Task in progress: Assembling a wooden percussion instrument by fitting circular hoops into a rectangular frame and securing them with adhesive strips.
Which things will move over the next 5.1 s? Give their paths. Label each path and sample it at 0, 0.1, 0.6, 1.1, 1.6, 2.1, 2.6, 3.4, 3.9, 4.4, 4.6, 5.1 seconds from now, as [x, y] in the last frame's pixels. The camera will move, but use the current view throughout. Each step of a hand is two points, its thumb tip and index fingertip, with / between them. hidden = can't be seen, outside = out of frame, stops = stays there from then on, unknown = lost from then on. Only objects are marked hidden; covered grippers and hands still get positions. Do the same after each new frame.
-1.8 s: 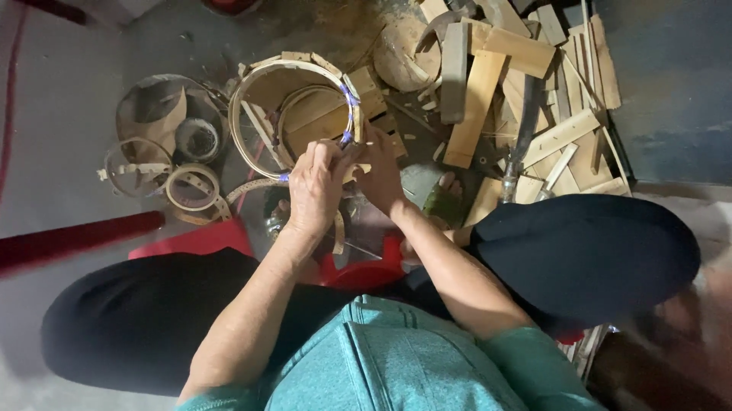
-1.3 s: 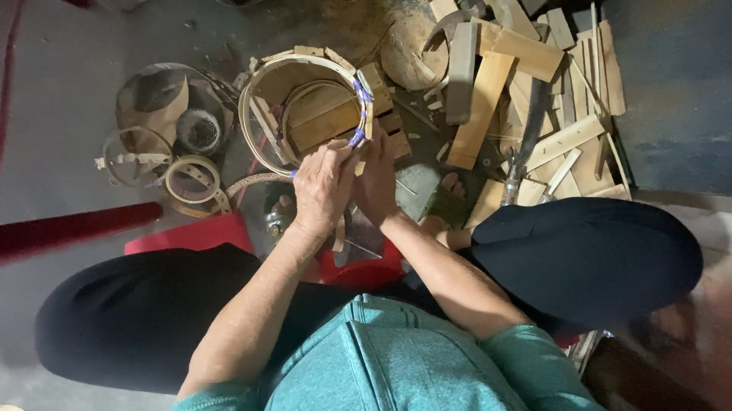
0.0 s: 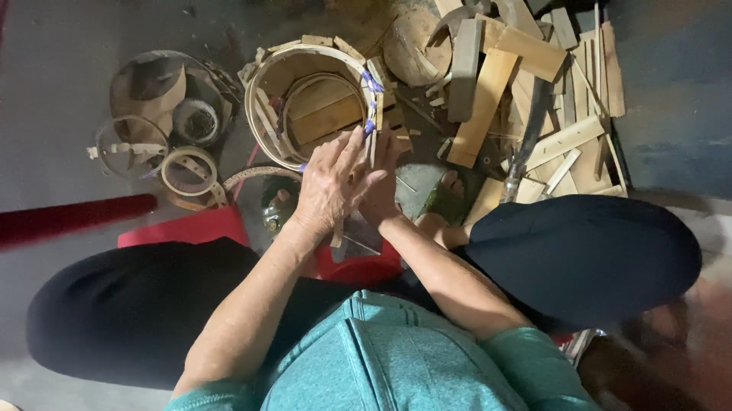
thin grayish wooden slat: [373, 148] [378, 148] [384, 149] [378, 146] [373, 147] [372, 145] [372, 148] [384, 140] stops
left hand: [383, 172]/[361, 131] [382, 169]/[362, 128] [358, 159]/[362, 132] [386, 168]/[361, 132] [373, 158]/[360, 159] [369, 154]/[356, 159] [369, 157]/[358, 160] [355, 159]/[352, 150] [376, 138]/[360, 134] [372, 141]/[358, 138] [372, 139]/[357, 140] [374, 133]/[357, 137]
right hand: [350, 163]/[363, 123] [351, 169]/[384, 131] [364, 162]/[384, 134] [352, 151]/[371, 130] [352, 159]/[361, 131] [354, 166]/[379, 126] [362, 161]/[376, 126] [368, 131]/[381, 111] [372, 132]/[385, 113] stops

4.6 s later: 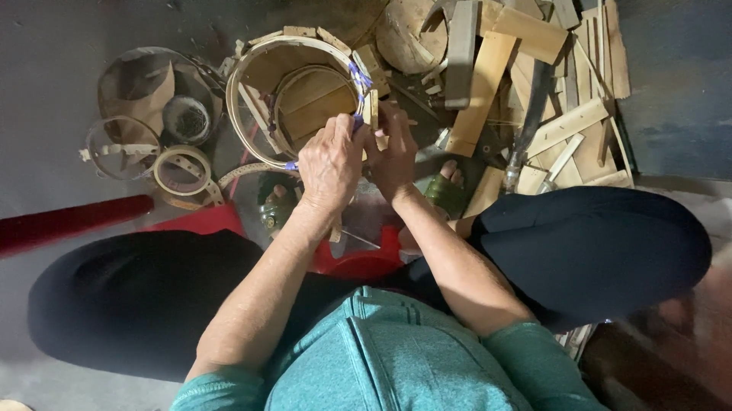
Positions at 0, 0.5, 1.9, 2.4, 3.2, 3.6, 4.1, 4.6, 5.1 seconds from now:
wooden slat frame with hoops: [299, 100] [298, 99] [308, 96] [319, 90] [316, 86] [319, 72] [348, 97] stops
thin grayish wooden slat: [381, 139] [379, 138] [365, 188] stops
left hand: [366, 132]/[350, 133] [367, 124]/[350, 130] [284, 110]/[240, 84] [237, 109]/[243, 118] [298, 130]/[297, 121] [299, 125]/[295, 121] [295, 142]/[285, 129] [285, 128]/[270, 116] [282, 124]/[268, 113]
right hand: [363, 124]/[377, 103] [368, 122]/[377, 98] [366, 98]/[381, 104] [421, 80]/[423, 90] [401, 88]/[406, 89] [410, 77]/[394, 79] [378, 97]/[383, 94] [380, 100]/[377, 97] [375, 98]/[386, 118]

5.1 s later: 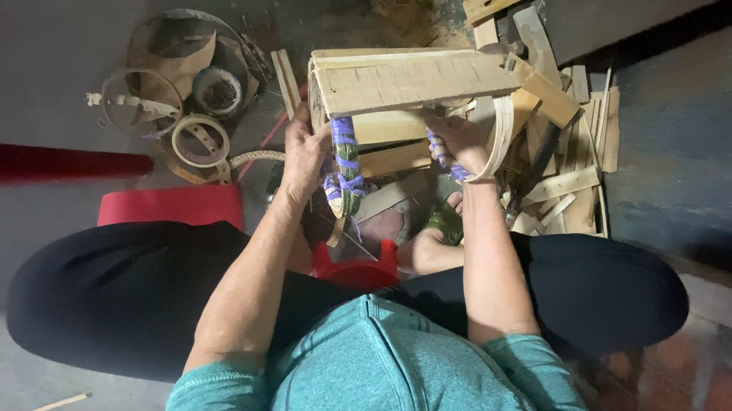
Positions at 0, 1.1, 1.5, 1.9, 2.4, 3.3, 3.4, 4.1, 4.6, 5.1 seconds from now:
wooden slat frame with hoops: [409, 110] [332, 88] [325, 84] [374, 91] [407, 117] [395, 99] [389, 97] [387, 103] [393, 118] [401, 120]
left hand: [348, 115]/[335, 102] [346, 155]/[338, 132] [334, 132]/[323, 131] [335, 121]/[327, 123] [336, 111]/[343, 118] [344, 110]/[328, 102] [330, 113]/[317, 95] [401, 193]/[390, 197] [412, 129]/[413, 130] [412, 129]/[410, 123]
right hand: [424, 115]/[429, 135] [445, 104]/[442, 81] [452, 110]/[444, 83] [438, 115]/[434, 113] [426, 124]/[430, 122] [425, 114]/[428, 114] [424, 114]/[425, 116] [424, 113]/[429, 112] [421, 119]/[430, 125] [429, 139]/[430, 143]

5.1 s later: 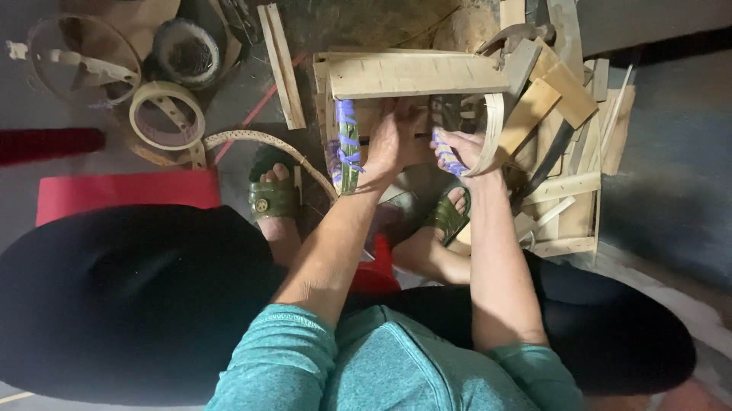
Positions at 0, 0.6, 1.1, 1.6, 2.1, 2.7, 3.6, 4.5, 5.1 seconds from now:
wooden slat frame with hoops: [412, 108] [411, 109] [411, 108] [409, 107] [403, 105] [413, 102] [386, 104] [395, 102] [387, 100]
gray rectangular block: [515, 78] [515, 78] [515, 78] [515, 78] [515, 78] [515, 78] [515, 78] [515, 78] [535, 77]
left hand: [427, 125]/[424, 117] [420, 112]/[422, 115] [424, 128]/[437, 94] [413, 128]/[411, 86] [417, 135]/[419, 105] [403, 123]/[403, 97] [431, 123]/[416, 98] [431, 121]/[421, 100] [404, 132]/[424, 97]
right hand: [439, 132]/[439, 136] [439, 132]/[440, 134] [438, 134]/[438, 134] [438, 132]/[437, 135] [439, 131]/[436, 134] [442, 132]/[440, 132] [451, 135]/[438, 128] [498, 132]/[503, 133] [490, 108]/[493, 104]

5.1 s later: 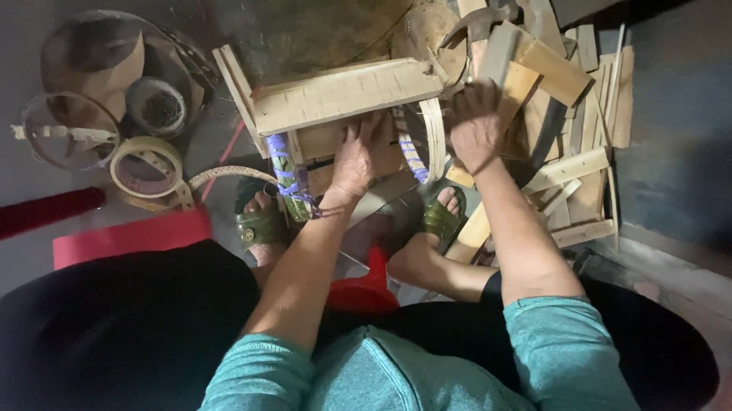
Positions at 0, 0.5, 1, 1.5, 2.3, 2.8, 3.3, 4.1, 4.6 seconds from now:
wooden slat frame with hoops: [347, 121] [352, 123] [359, 124] [363, 117] [370, 114] [380, 109] [371, 114] [358, 119] [351, 98]
claw hammer: [477, 55] [477, 55] [479, 64] [491, 38] [517, 147] [463, 168] [454, 166] [495, 148] [502, 183]
gray rectangular block: [492, 71] [541, 110] [535, 113] stops
left hand: [371, 149]/[382, 111] [369, 155]/[382, 112] [360, 148]/[376, 124] [370, 149]/[388, 114] [368, 149]/[367, 141] [369, 133]/[374, 118] [378, 143]/[385, 128] [366, 144]/[378, 115] [384, 142]/[384, 125]
right hand: [458, 108]/[459, 104] [510, 119]/[517, 117] [476, 91]/[483, 84] [497, 41]/[488, 54] [530, 119]/[516, 129] [485, 163]/[477, 179] [466, 157]/[468, 174] [481, 146]/[499, 135] [414, 156]/[432, 158]

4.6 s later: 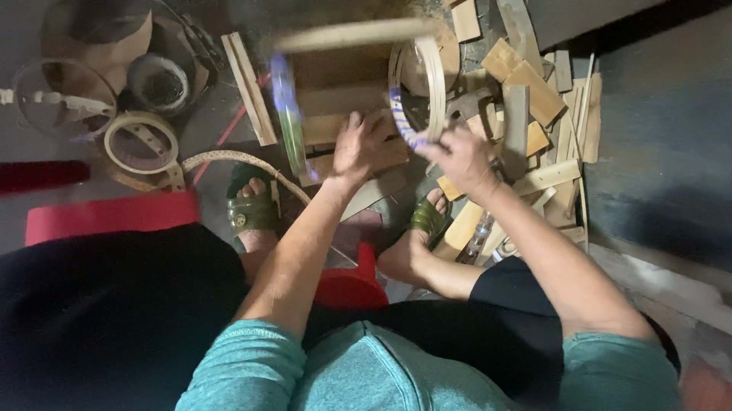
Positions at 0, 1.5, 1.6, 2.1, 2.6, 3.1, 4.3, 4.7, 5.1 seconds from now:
wooden slat frame with hoops: [357, 91] [363, 54] [375, 76] [424, 207] outside [378, 328] [404, 287] [404, 287] [388, 291]
left hand: [383, 137]/[384, 121] [395, 131]/[379, 139] [401, 153]/[389, 159] [457, 301]/[457, 282] outside outside outside outside outside
right hand: [413, 147]/[429, 151] outside/[429, 15] outside/[438, 26] [539, 106]/[504, 107] outside/[534, 302] outside/[449, 373] outside/[463, 394] outside/[447, 401] outside/[441, 392]

